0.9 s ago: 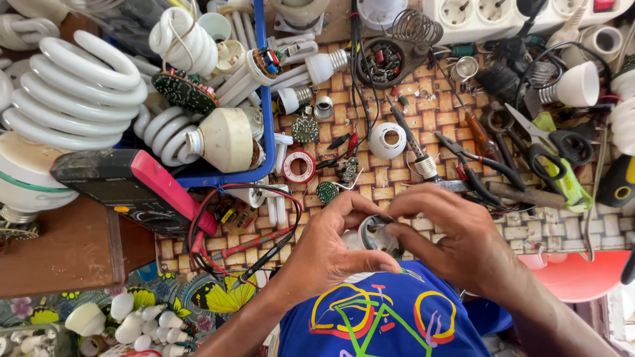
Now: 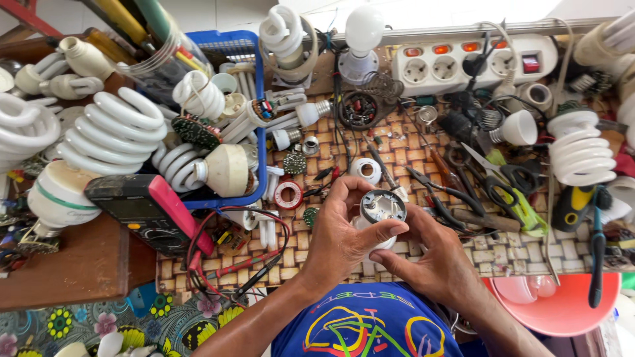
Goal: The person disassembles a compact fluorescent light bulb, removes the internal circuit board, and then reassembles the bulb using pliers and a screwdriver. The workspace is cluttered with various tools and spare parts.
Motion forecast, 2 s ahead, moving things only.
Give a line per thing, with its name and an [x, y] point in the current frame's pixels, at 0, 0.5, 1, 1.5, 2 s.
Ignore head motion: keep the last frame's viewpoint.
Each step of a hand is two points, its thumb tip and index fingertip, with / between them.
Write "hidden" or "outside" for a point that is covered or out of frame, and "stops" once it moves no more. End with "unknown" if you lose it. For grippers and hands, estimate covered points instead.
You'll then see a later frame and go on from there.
small white spiral CFL bulb with open dark-rimmed base: [380, 215] [377, 226] [353, 233] [399, 215] [507, 178]
left hand: [402, 226]/[372, 194] [404, 247]/[383, 202] [370, 253]/[344, 205] [363, 231]/[350, 201] [424, 204]/[418, 183]
right hand: [373, 256]/[384, 213] [385, 261]/[387, 224] [366, 266]/[367, 224] [392, 246]/[409, 209] [490, 211]/[523, 173]

